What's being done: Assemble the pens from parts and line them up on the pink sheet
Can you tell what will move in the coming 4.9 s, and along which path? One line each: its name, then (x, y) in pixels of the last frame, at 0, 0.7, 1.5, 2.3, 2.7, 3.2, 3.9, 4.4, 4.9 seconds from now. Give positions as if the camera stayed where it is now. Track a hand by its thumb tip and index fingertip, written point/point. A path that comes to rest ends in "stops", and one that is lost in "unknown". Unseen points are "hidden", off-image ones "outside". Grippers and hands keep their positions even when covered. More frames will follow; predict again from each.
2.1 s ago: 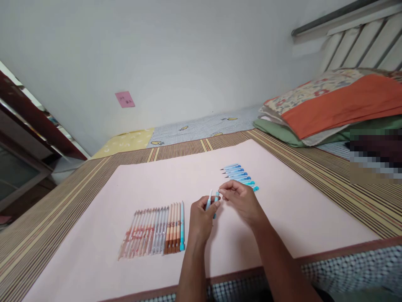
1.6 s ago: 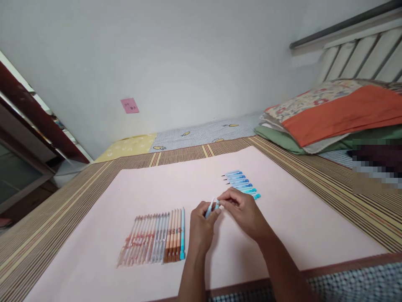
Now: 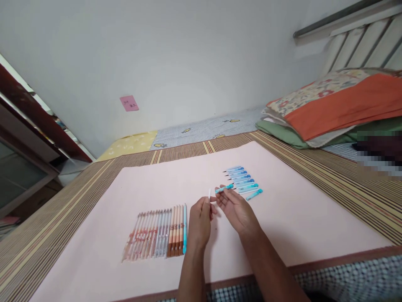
pale blue pen tip section: (209, 195) (216, 199) (212, 218) (215, 209) (217, 205) (216, 207) (214, 210) (218, 213) (220, 201)
left hand: (209, 196)/(217, 202) (216, 200)/(220, 208) (216, 201)/(217, 210) (220, 203)/(212, 199) (221, 201)/(220, 200) (225, 201)/(218, 199) (217, 196)/(223, 208) (220, 200)/(226, 211) (226, 204)/(221, 212)
right hand: (224, 187)/(222, 188) (222, 188)/(218, 184) (216, 197)/(211, 199) (213, 200)/(212, 200) (223, 189)/(217, 194) (216, 196)/(219, 199) (220, 191)/(220, 198) (222, 192)/(214, 195) (223, 192)/(217, 196)

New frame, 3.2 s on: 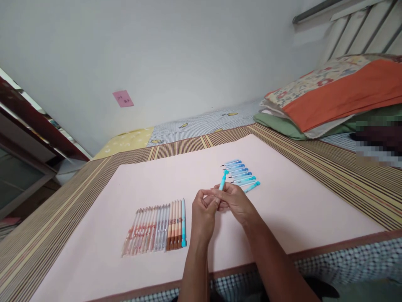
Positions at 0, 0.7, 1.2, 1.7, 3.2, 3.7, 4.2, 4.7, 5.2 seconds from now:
turquoise pen barrel: (224, 180) (224, 180) (220, 176) (222, 177) (219, 184) (226, 194) (221, 196) (215, 209) (209, 221)
pale blue pen tip section: (213, 201) (212, 204) (215, 206) (217, 194) (194, 190) (196, 190) (192, 189) (189, 189) (194, 194)
left hand: (222, 194)/(216, 193) (214, 190)/(221, 201) (217, 193)/(223, 204) (223, 197)/(218, 206) (200, 188)/(199, 189) (203, 189)/(203, 191) (199, 189)/(200, 191) (194, 189)/(195, 195) (163, 194)/(166, 193)
right hand: (212, 189)/(216, 193) (217, 184)/(217, 192) (219, 185)/(211, 189) (219, 185)/(215, 190) (224, 177)/(211, 181) (231, 173)/(221, 189) (229, 174)/(215, 192) (213, 189)/(213, 198) (200, 212)/(206, 211)

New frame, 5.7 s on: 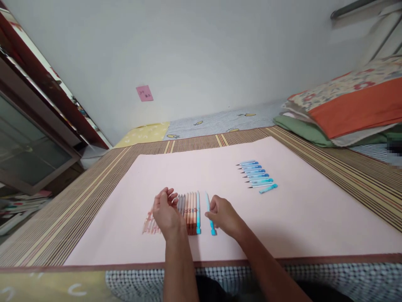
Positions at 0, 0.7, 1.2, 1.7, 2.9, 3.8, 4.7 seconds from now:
turquoise pen barrel: (212, 223) (202, 223) (201, 223) (202, 223) (203, 219) (201, 222) (201, 222)
left hand: (166, 191)/(166, 190) (171, 191)/(171, 188) (172, 190)/(172, 188) (187, 190)/(189, 189) (206, 248)/(211, 232) (187, 259)/(191, 245) outside
right hand: (204, 215)/(212, 211) (207, 215)/(206, 215) (207, 238)/(208, 226) (210, 235)/(207, 230) (208, 226)/(207, 225) (213, 219)/(211, 222) outside

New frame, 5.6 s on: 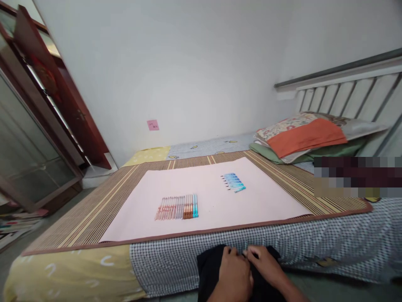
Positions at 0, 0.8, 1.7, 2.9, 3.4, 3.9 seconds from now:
left hand: (253, 273)/(249, 265) (247, 265)/(244, 257) (224, 252)/(222, 250) stops
right hand: (243, 249)/(253, 261) (244, 253)/(244, 260) (275, 261)/(271, 262) (268, 264)/(266, 260) (271, 263)/(267, 261) (273, 263)/(269, 262)

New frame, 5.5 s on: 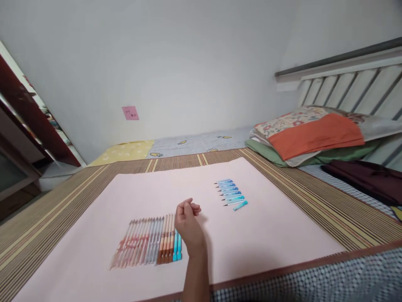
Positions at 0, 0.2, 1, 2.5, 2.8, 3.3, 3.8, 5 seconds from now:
white pen refill: (234, 204) (234, 204) (234, 205) (231, 208) (231, 208) (231, 200) (215, 200) (211, 205)
pale blue pen tip section: hidden hidden hidden (206, 201) (205, 202) (203, 202) (197, 200) (199, 199)
left hand: (188, 200)/(191, 199) (197, 196)/(201, 197) (196, 197)/(198, 197) (200, 202)/(202, 203) (200, 200)/(202, 203) (196, 200)/(198, 201) (190, 200)/(191, 201) (199, 193)/(200, 196)

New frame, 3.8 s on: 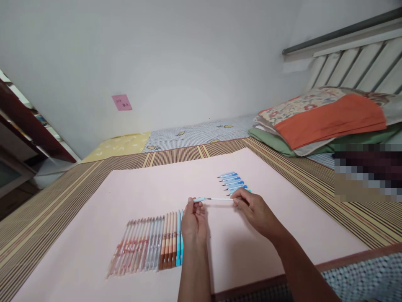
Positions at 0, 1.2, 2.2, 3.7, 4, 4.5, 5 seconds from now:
white pen refill: (220, 199) (216, 205) stops
pale blue pen tip section: (199, 199) (202, 198) (196, 197) (192, 201) (191, 200) (192, 200) (195, 199)
left hand: (191, 198)/(193, 200) (202, 192)/(203, 195) (194, 192)/(195, 190) (183, 199)/(187, 197) (182, 199)/(185, 199) (184, 199)/(187, 198) (191, 193)/(191, 196)
right hand: (235, 199)/(235, 204) (222, 207)/(221, 207) (223, 207)/(221, 209) (226, 211)/(225, 213) stops

